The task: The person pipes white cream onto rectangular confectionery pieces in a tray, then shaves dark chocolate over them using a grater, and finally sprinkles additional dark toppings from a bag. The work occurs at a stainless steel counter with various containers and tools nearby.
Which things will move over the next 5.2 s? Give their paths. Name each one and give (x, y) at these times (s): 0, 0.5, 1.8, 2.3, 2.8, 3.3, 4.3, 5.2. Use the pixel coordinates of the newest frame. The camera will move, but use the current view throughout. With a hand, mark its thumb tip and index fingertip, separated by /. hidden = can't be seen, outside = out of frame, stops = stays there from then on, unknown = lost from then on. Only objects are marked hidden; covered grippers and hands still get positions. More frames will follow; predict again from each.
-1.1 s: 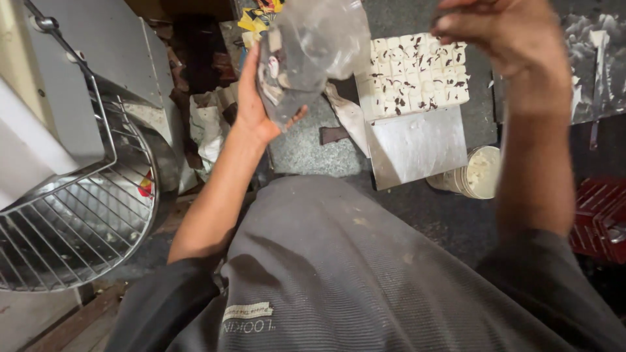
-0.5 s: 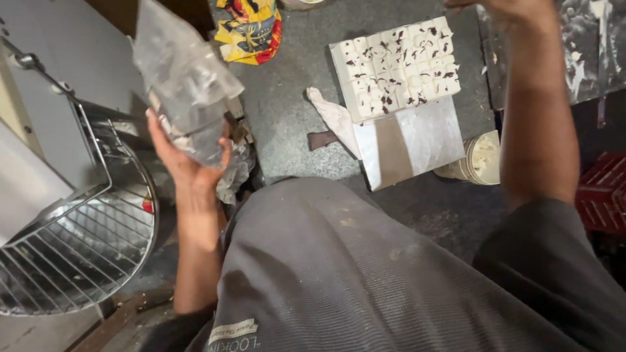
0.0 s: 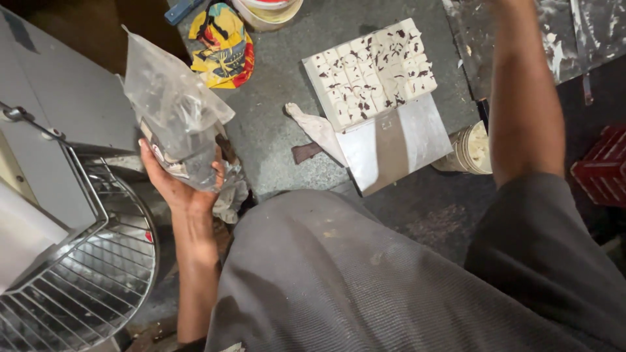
clear plastic bag of chocolate flakes: (178, 115) (197, 112) (208, 123) (220, 119) (222, 117) (221, 122) (246, 123) (293, 118)
left hand: (138, 143)/(181, 121) (156, 138)/(201, 121) (163, 141)/(204, 130) (175, 137)/(215, 127) (177, 136)/(214, 125) (175, 139)/(217, 131) (202, 134)/(241, 131) (251, 133)/(246, 111)

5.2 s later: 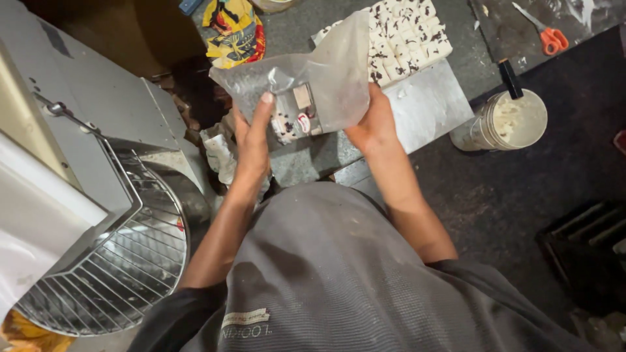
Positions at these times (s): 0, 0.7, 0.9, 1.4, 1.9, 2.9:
clear plastic bag of chocolate flakes: (305, 86) (290, 93) (279, 87) (281, 86) (283, 96) (259, 73)
left hand: (264, 99)/(259, 81) (263, 121)/(236, 89) (243, 115)/(218, 82) (243, 112)/(226, 81) (250, 125)/(228, 98) (230, 99)/(263, 93)
right hand: (361, 80)/(343, 73) (341, 76)/(320, 67) (343, 77)/(321, 68) (351, 76)/(327, 66) (347, 80)/(323, 71) (332, 67)/(323, 73)

